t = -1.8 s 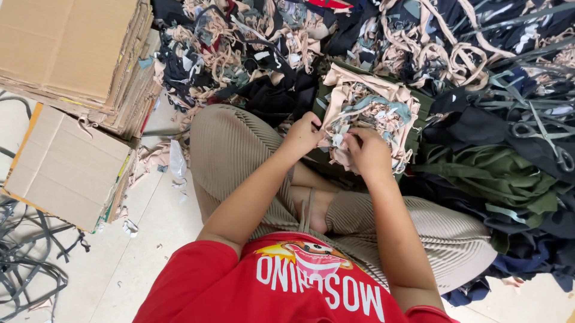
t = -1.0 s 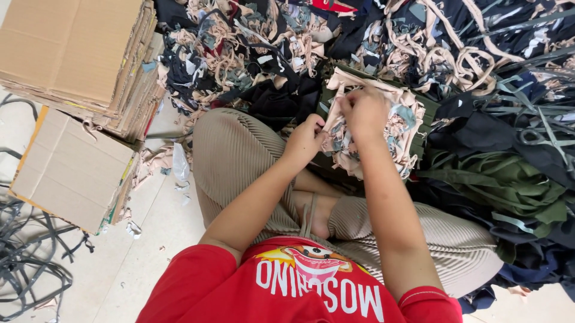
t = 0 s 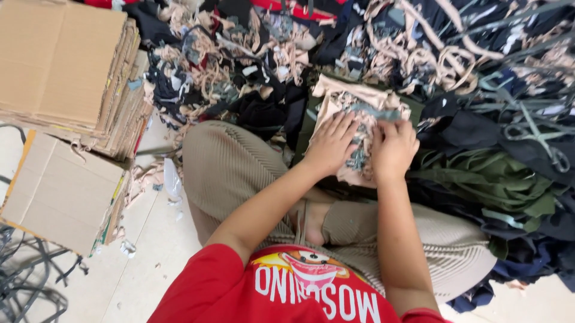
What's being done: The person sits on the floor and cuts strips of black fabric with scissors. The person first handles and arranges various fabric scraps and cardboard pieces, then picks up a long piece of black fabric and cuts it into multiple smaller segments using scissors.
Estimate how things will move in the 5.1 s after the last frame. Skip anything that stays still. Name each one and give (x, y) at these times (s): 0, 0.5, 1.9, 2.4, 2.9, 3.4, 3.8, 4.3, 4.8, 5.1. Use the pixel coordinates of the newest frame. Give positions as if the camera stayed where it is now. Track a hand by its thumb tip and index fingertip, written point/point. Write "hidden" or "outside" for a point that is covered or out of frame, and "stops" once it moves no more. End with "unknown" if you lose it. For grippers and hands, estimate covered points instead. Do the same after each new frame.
bunch of pink fabric scraps: hidden hidden hidden (281, 51) (334, 28) (340, 120) (334, 118) hidden hidden hidden
pale pink fabric strip: hidden hidden hidden hidden hidden hidden hidden (266, 42) (289, 31) (385, 65)
wide black fabric scrap: hidden hidden outside (226, 18) stops
left hand: (358, 145)/(358, 121) (341, 131)/(335, 105) (229, 36)/(234, 26) (260, 64)/(235, 36) (269, 55)/(271, 43) (320, 115)/(314, 108) (313, 121)/(307, 111) (301, 86)/(301, 76) (265, 63)/(269, 56) (296, 72)/(303, 69)
right hand: (374, 131)/(381, 126) (346, 128)/(342, 116) outside (290, 67)/(295, 43) (341, 23)/(338, 0) (350, 125)/(356, 115) (347, 118)/(344, 105) (307, 73)/(299, 72) (294, 33)/(293, 32) (397, 67)/(394, 65)

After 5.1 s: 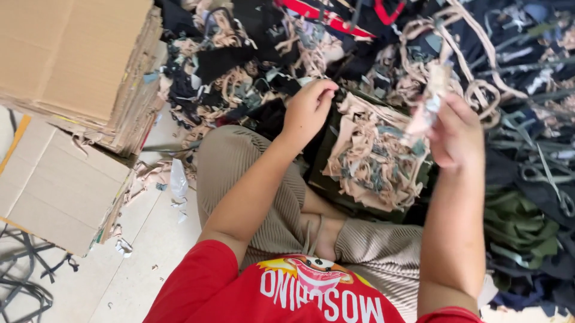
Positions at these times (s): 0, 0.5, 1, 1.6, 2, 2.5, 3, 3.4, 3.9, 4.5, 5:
pale pink fabric strip: (429, 100) (435, 168) (408, 165) hidden hidden hidden hidden hidden hidden hidden hidden
bunch of white, grey and pink scraps: hidden hidden hidden hidden (308, 48) (314, 53) (318, 57) (447, 31) (406, 151) (375, 177) hidden
left hand: (329, 91)/(337, 88) (385, 186)/(394, 153) (394, 209)/(404, 196) (343, 107)/(339, 100) (306, 94)/(302, 76) (301, 85)/(301, 72) (288, 77)/(286, 78) (298, 82)/(296, 71) (358, 134)/(356, 129) (338, 171)/(339, 171) (335, 178)/(336, 170)
right hand: (436, 101)/(432, 98) (434, 169)/(439, 161) (414, 165)/(413, 160) (347, 91)/(343, 85) (313, 27)/(321, 41) (318, 46)/(324, 51) (320, 68)/(324, 55) (428, 50)/(431, 37) (405, 154)/(403, 143) (374, 175)/(379, 162) (373, 149)/(373, 145)

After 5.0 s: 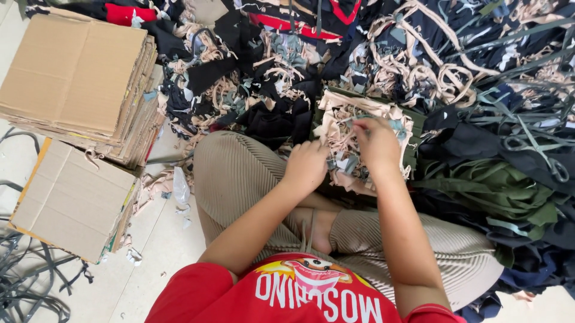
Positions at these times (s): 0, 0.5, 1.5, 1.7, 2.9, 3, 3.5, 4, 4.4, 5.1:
long black fabric strip: hidden hidden hidden (283, 98) (289, 94) (284, 92) (284, 85) (306, 97) (299, 100) (377, 112)
left hand: (324, 162)/(325, 155) (350, 113)/(348, 107) (372, 148)/(371, 123) (372, 148)/(370, 122) (299, 127)/(292, 100) (292, 133)/(293, 112) (277, 67)/(279, 73) (268, 108)/(270, 94) (249, 101)/(250, 87) (324, 81)/(317, 89)
right hand: (354, 128)/(354, 125) (376, 126)/(376, 115) (400, 138)/(407, 132) (405, 131)/(415, 126) (396, 131)/(399, 112) (393, 128)/(392, 112) (309, 84)/(299, 59) (334, 92)/(338, 88) (345, 84)/(348, 78) (429, 127)/(439, 106)

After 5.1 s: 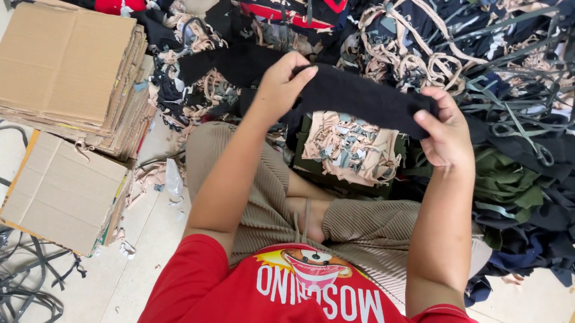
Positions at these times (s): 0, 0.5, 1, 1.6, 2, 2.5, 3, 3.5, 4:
long black fabric strip: (364, 99) (399, 89) (373, 103) (365, 104) stops
left hand: (312, 69)/(306, 78) (347, 52)/(364, 56) (322, 95)/(338, 73) (315, 102)/(330, 76) (318, 97)/(334, 71) (346, 112)/(339, 87) (345, 102)/(341, 86) (268, 94)/(265, 86) (289, 78)/(296, 52)
right hand: (415, 115)/(425, 94) (448, 102)/(450, 94) (409, 120)/(418, 102) (401, 121)/(412, 100) (400, 123)/(412, 100) (376, 118)/(395, 102) (393, 112)/(398, 100) (379, 98)/(375, 87) (285, 89)/(284, 85)

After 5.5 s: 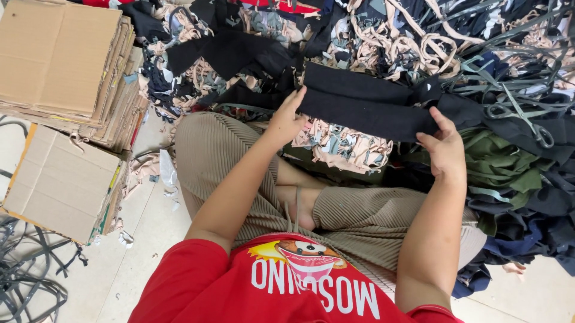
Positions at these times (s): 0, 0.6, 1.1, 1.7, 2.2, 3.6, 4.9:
long black fabric strip: (364, 118) (358, 123) (365, 126) (347, 115) stops
long black fabric strip: (235, 54) (235, 54) (235, 54) (235, 54) (235, 54) (234, 53) (347, 129)
left hand: (307, 120)/(308, 86) (304, 116)/(303, 92) (362, 113)/(371, 105) (389, 100)/(401, 91) (303, 101)/(291, 101) (237, 71)/(223, 71) (316, 78)/(307, 75)
right hand: (421, 137)/(436, 113) (402, 147)/(416, 122) (411, 138)/(418, 122) (412, 143)/(411, 132) (408, 133)/(410, 128) (312, 89)/(307, 82) (382, 152)/(382, 140)

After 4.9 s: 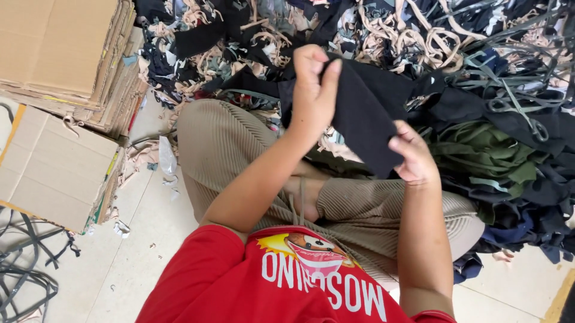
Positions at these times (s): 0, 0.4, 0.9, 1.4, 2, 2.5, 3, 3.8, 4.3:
long black fabric strip: (364, 117) (367, 130) (348, 142) (349, 144) (345, 145) (341, 143) (333, 145) stops
small black fabric piece: (247, 83) (247, 83) (247, 83) (247, 83) (247, 83) (247, 83) (254, 77) (355, 107) (396, 113)
left hand: (334, 63)/(326, 60) (328, 117)/(331, 91) (308, 143)/(311, 108) (305, 152)/(312, 116) (313, 142)/(312, 124) (306, 130)/(301, 121) (242, 60)/(243, 67) (322, 112)/(312, 100) (377, 90)/(388, 106)
right hand: (390, 142)/(390, 131) (408, 132)/(421, 121) (387, 158)/(394, 138) (385, 166)/(392, 140) (382, 158)/(382, 146) (379, 158)/(378, 144) (357, 119)/(353, 107) (379, 106)/(385, 104) (402, 133)/(415, 124)

